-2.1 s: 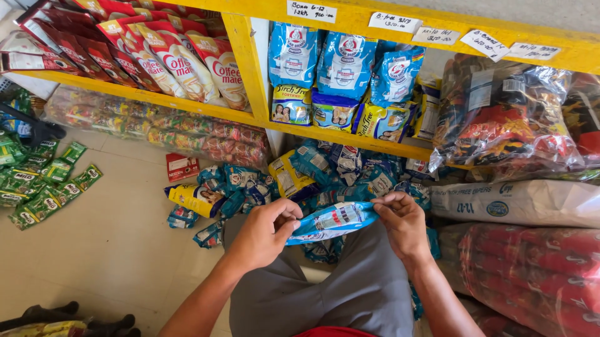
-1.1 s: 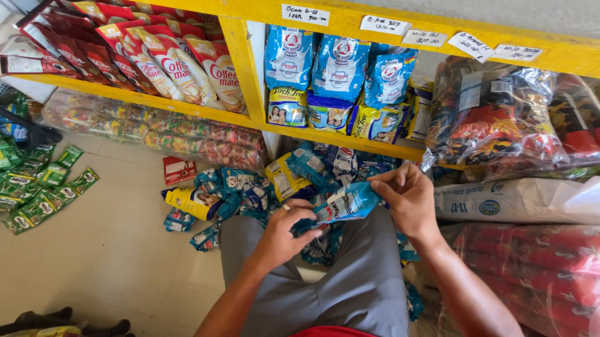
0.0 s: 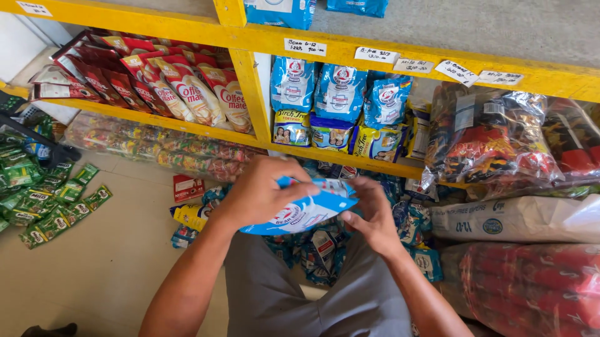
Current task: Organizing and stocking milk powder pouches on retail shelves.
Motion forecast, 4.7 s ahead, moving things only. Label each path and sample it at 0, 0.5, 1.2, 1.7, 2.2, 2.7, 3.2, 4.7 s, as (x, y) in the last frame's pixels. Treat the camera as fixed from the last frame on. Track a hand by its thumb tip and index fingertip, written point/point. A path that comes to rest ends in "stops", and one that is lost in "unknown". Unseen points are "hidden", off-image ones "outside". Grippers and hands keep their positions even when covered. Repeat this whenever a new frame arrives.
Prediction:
blue Bear Brand milk powder pouch: (302, 208) (338, 208) (363, 117) outside outside outside outside outside
left hand: (310, 185)/(303, 182) (323, 183)/(320, 153) (338, 148)/(326, 111) outside (357, 11)/outside (368, 29)/outside (365, 34)/outside (362, 40)/(347, 2)
right hand: (342, 214)/(349, 190) (345, 214)/(345, 195) (374, 162)/(380, 131) (391, 22)/(402, 1) (374, 32)/(387, 18) (375, 32)/(389, 13) (378, 32)/(387, 16) outside

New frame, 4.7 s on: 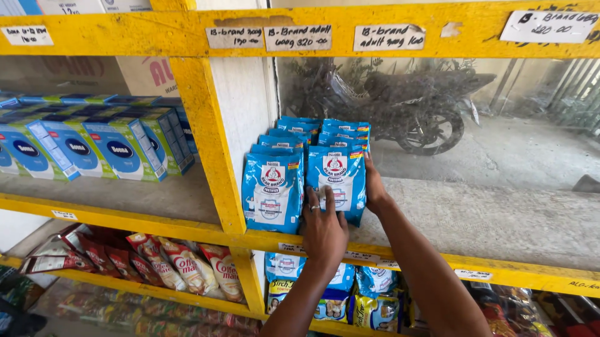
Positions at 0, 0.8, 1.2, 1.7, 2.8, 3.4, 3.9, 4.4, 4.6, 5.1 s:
blue Bear Brand milk powder pouch: (336, 182) (337, 177) (336, 173) (339, 175) (344, 170) (344, 172) (340, 189) stops
left hand: (342, 214)/(327, 186) (341, 212)/(327, 183) (340, 208)/(327, 180) (340, 209)/(330, 180) (337, 205)/(331, 175) (342, 213)/(332, 179) (348, 235)/(340, 211) outside outside outside
right hand: (367, 153)/(351, 150) (373, 144)/(346, 147) (354, 175)/(349, 166) (349, 205)/(363, 191) (358, 208)/(373, 193) (360, 208)/(375, 194) (359, 232)/(379, 210) outside outside outside

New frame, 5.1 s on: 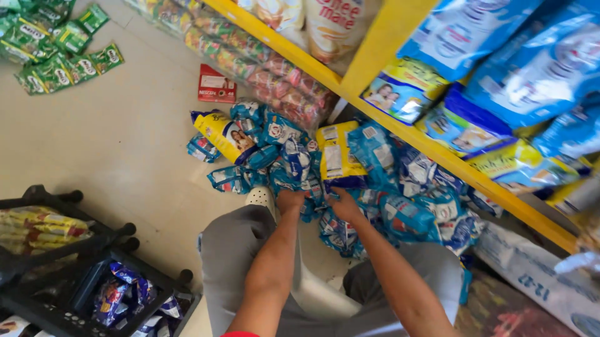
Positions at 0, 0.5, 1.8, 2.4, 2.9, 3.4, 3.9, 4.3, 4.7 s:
blue Bear Brand milk powder pouch: hidden hidden (322, 169) (432, 287) outside outside outside outside outside
left hand: (301, 192)/(290, 193) (277, 171)/(260, 173) (321, 179)/(312, 173) (419, 289)/(414, 250) outside/(417, 332) outside outside outside outside
right hand: (326, 198)/(332, 188) (302, 189)/(299, 176) (347, 160)/(335, 160) (450, 309)/(450, 266) outside outside outside outside outside

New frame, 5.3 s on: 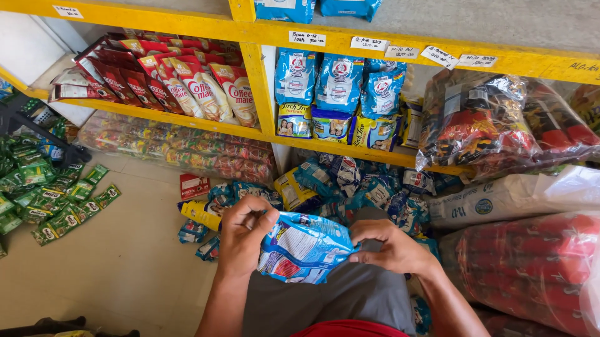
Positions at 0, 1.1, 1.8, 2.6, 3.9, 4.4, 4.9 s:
blue Bear Brand milk powder pouch: (306, 248) (342, 244) (338, 224) (320, 214) (321, 223) (300, 246) (307, 220)
left hand: (276, 213)/(270, 217) (308, 239)/(288, 240) (320, 244)/(323, 222) (297, 205)/(303, 202) (295, 216)/(302, 210) (281, 234)/(292, 236) (288, 218)/(281, 183)
right hand: (352, 262)/(353, 247) (385, 204)/(379, 203) (364, 208)/(347, 214) (353, 223)/(338, 213) (359, 243)/(355, 237) (338, 238)/(295, 241) (328, 243)/(325, 219)

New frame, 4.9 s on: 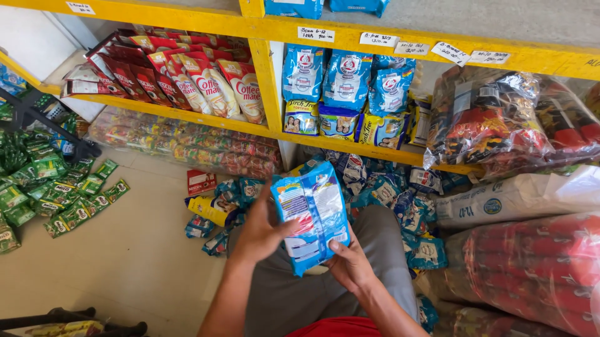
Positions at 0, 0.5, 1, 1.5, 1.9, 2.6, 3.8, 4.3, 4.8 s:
blue Bear Brand milk powder pouch: (311, 217) (326, 211) (340, 245) (324, 198) (313, 194) (318, 196) (310, 178) (311, 176) (320, 192)
left hand: (292, 214)/(286, 179) (320, 216)/(312, 205) (316, 210)/(310, 194) (275, 183)/(276, 183) (291, 180)/(287, 178) (289, 168)/(287, 169) (299, 156)/(295, 158) (291, 153)/(290, 156) (309, 168)/(307, 167)
right hand: (332, 241)/(330, 217) (316, 256)/(344, 205) (374, 219)/(323, 219) (356, 233)/(345, 209) (343, 229)/(332, 226) (341, 249)/(327, 241) (319, 228)/(324, 224) (321, 224)/(323, 222) (349, 215)/(310, 197)

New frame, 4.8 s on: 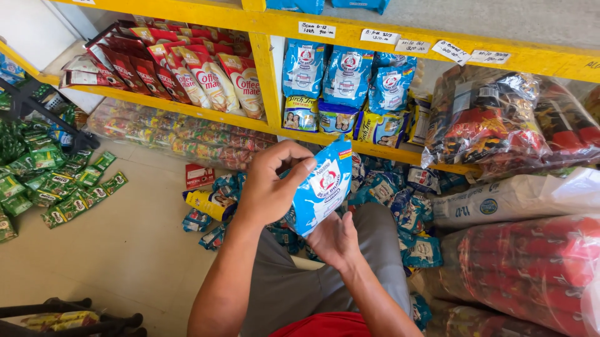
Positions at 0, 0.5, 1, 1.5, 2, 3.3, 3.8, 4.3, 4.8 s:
blue Bear Brand milk powder pouch: (322, 187) (321, 202) (327, 208) (319, 220) (317, 229) (332, 195) (321, 192) (309, 190) (309, 213)
left hand: (311, 163)/(309, 163) (301, 172)/(306, 149) (316, 183)/(312, 175) (313, 168)/(307, 172) (301, 170)/(297, 178) (312, 182)/(319, 175) (310, 184)/(317, 178) (300, 190)/(306, 181) (292, 196)/(310, 198)
right hand: (350, 211)/(310, 192) (352, 211)/(343, 189) (366, 212)/(372, 178) (380, 234)/(379, 223) (391, 232)/(380, 229) (373, 212)/(358, 193) (339, 232)/(337, 205) (325, 229)/(332, 219) (349, 221)/(322, 187)

